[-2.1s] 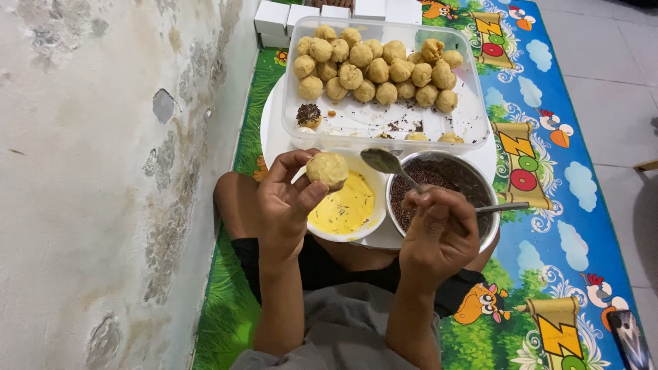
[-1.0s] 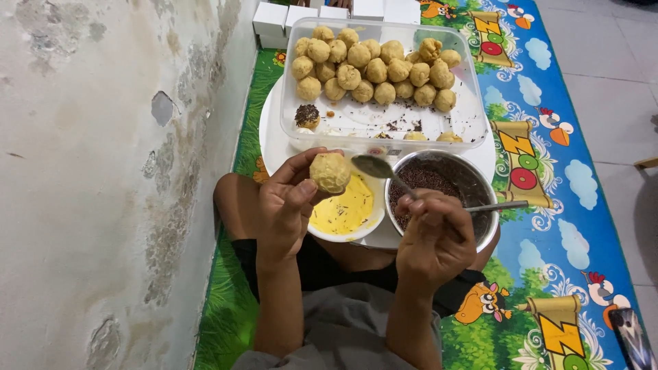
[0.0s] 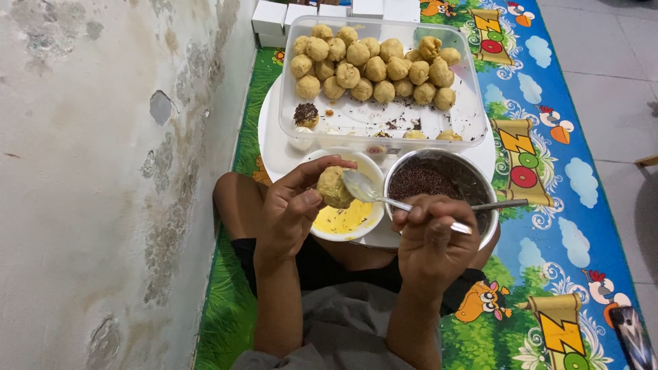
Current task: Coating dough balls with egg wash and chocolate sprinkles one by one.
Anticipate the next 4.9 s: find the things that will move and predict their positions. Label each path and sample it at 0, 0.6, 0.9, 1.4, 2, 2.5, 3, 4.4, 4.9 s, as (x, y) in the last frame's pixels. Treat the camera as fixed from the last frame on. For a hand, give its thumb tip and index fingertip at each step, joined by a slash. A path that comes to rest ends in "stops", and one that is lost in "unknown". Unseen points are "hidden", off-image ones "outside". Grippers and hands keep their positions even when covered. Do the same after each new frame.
round golden dough ball: (334, 187) (340, 193) (331, 185) (328, 178) (334, 174) (344, 183) (349, 189) (324, 176) (308, 169)
metal spoon: (398, 205) (409, 208) (408, 204) (393, 211) (397, 217) (403, 211) (407, 210) (393, 210) (328, 204)
left hand: (316, 193)/(334, 153) (320, 199)/(342, 162) (309, 187)/(334, 155) (309, 181)/(329, 152) (319, 180)/(331, 150) (331, 187)/(341, 157) (336, 193)/(346, 164) (310, 180)/(317, 151) (294, 174)/(298, 147)
right hand: (448, 220)/(435, 208) (466, 222)/(451, 216) (459, 217)/(447, 211) (441, 225)/(425, 219) (465, 222)/(444, 219) (466, 221)/(444, 218) (465, 219)/(443, 216) (447, 209)/(428, 206) (329, 203)/(320, 200)

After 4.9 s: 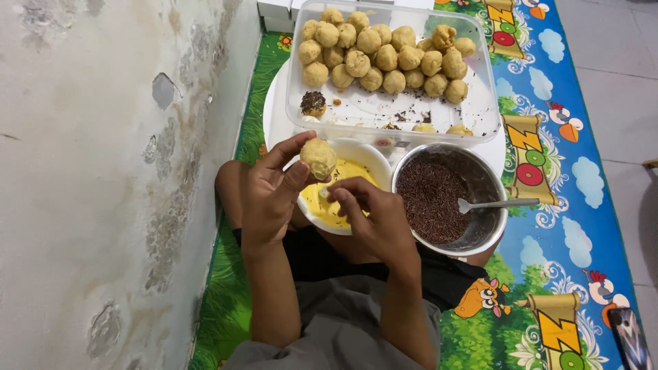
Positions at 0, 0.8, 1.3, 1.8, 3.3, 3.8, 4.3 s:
round golden dough ball: (319, 158) (344, 171) (341, 171) (347, 173) (339, 156) stops
metal spoon: (337, 195) (428, 203) (419, 210) (411, 214) (399, 187) (403, 179) (399, 185)
left hand: (304, 162)/(309, 134) (339, 183)/(340, 145) (337, 185)/(339, 147) (343, 186)/(346, 150) (349, 179)/(317, 152) (349, 182)/(314, 156) (342, 180)/(315, 153)
right hand: (339, 194)/(330, 190) (489, 222)/(466, 215) (481, 221)/(460, 216) (472, 224)/(447, 219) (413, 202)/(408, 191) (418, 191)/(409, 186) (417, 197)/(403, 194)

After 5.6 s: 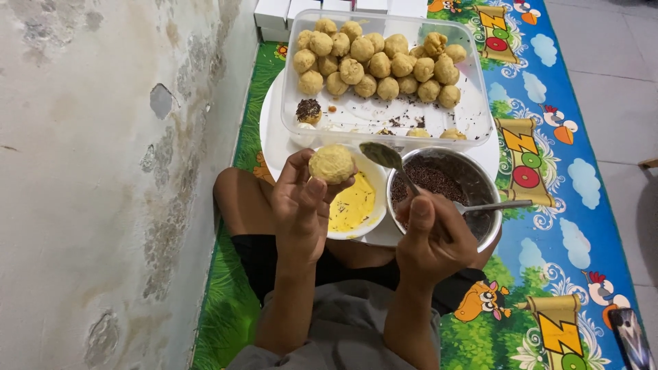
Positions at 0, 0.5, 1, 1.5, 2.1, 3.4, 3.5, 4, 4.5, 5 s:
round golden dough ball: (332, 164) (331, 169) (334, 173) (333, 176) (338, 185) (357, 177) (354, 174) (353, 174) (355, 178) (354, 185)
metal spoon: (408, 181) (408, 182) (404, 193) (393, 200) (408, 204) (428, 188) (422, 196) stops
left hand: (316, 180)/(314, 153) (303, 179)/(320, 151) (302, 176)/(330, 150) (302, 174)/(336, 150) (308, 178)/(345, 158) (346, 195)/(342, 153) (350, 195)/(343, 153) (353, 197)/(342, 157) (356, 202)/(340, 156) (352, 210)/(333, 157)
right hand: (424, 203)/(412, 191) (425, 200)/(410, 193) (424, 201)/(407, 205) (418, 205)/(401, 216) (431, 204)/(420, 220) (448, 196)/(438, 202) (444, 202)/(433, 208) (441, 199)/(433, 209) (444, 201)/(435, 211) (445, 195)/(437, 213)

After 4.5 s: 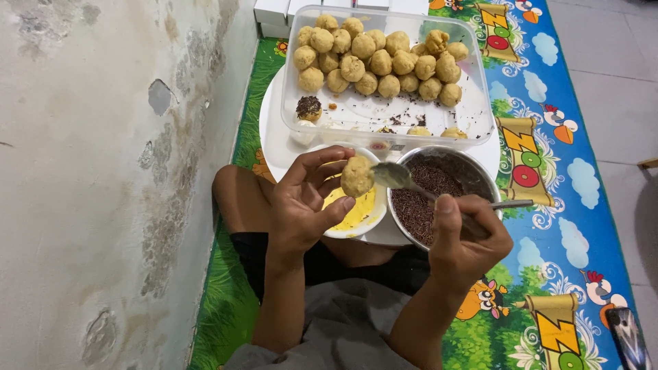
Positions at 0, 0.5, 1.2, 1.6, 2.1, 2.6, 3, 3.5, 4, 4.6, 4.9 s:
round golden dough ball: (358, 177) (356, 184) (360, 183) (300, 161) (309, 167) (308, 165) (313, 168) (315, 168) (317, 169) (336, 183) (334, 182)
metal spoon: (426, 193) (427, 195) (421, 206) (370, 188) (354, 189) (337, 198) (340, 195) (350, 211) (400, 190) (399, 205) (419, 190)
left hand: (358, 201)/(342, 154) (354, 209)/(335, 155) (360, 208)/(343, 156) (302, 183)/(280, 142) (308, 190)/(291, 148) (307, 187)/(288, 145) (308, 188)/(294, 146) (308, 189)/(295, 146) (310, 189)/(298, 147) (334, 206)/(324, 158) (331, 205)/(320, 158)
right hand: (447, 200)/(438, 211) (448, 194)/(440, 213) (445, 200)/(440, 219) (381, 183)/(384, 194) (344, 204)/(343, 192) (342, 206)/(339, 189) (349, 204)/(338, 196) (359, 205)/(350, 199) (446, 178)/(444, 164) (443, 212)/(463, 212) (460, 200)/(475, 206)

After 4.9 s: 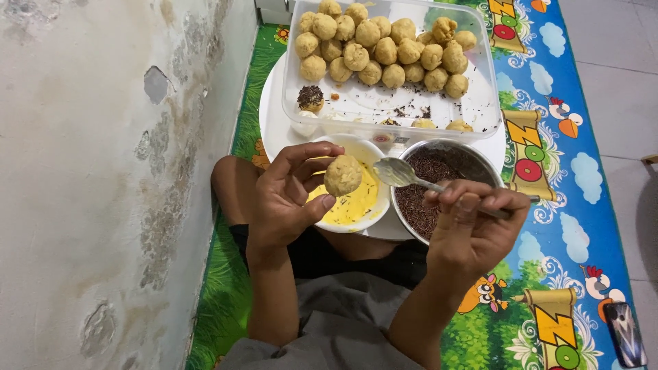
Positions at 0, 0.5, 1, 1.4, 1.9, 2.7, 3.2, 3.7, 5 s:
metal spoon: (431, 186) (422, 186) (404, 187) (416, 200) (415, 196) (404, 200) (405, 201) (410, 208) (423, 195)
right hand: (474, 198)/(489, 204) (456, 208)/(470, 226) (447, 221)/(455, 250) (456, 225)/(469, 249) (454, 214)/(470, 233) (449, 207)/(464, 224) (444, 214)/(463, 231) (453, 224)/(467, 238) (463, 212)/(473, 230)

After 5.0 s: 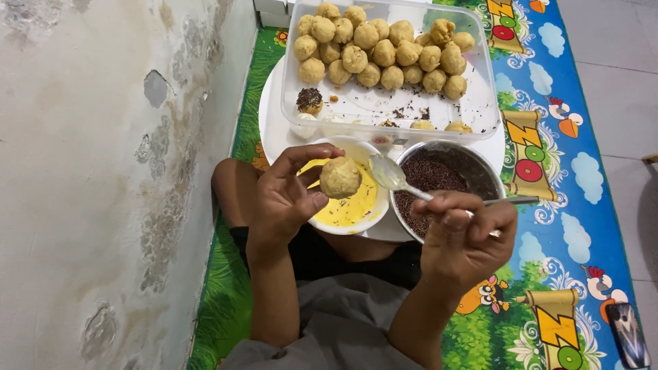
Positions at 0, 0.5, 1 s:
round golden dough ball: (340, 178) (329, 169) (325, 164)
metal spoon: (423, 195) (421, 209) (397, 208)
left hand: (327, 196)/(327, 153) (307, 176)/(323, 142) (306, 174)/(314, 139)
right hand: (463, 212)/(473, 230) (470, 213)/(480, 230) (440, 207)/(456, 219)

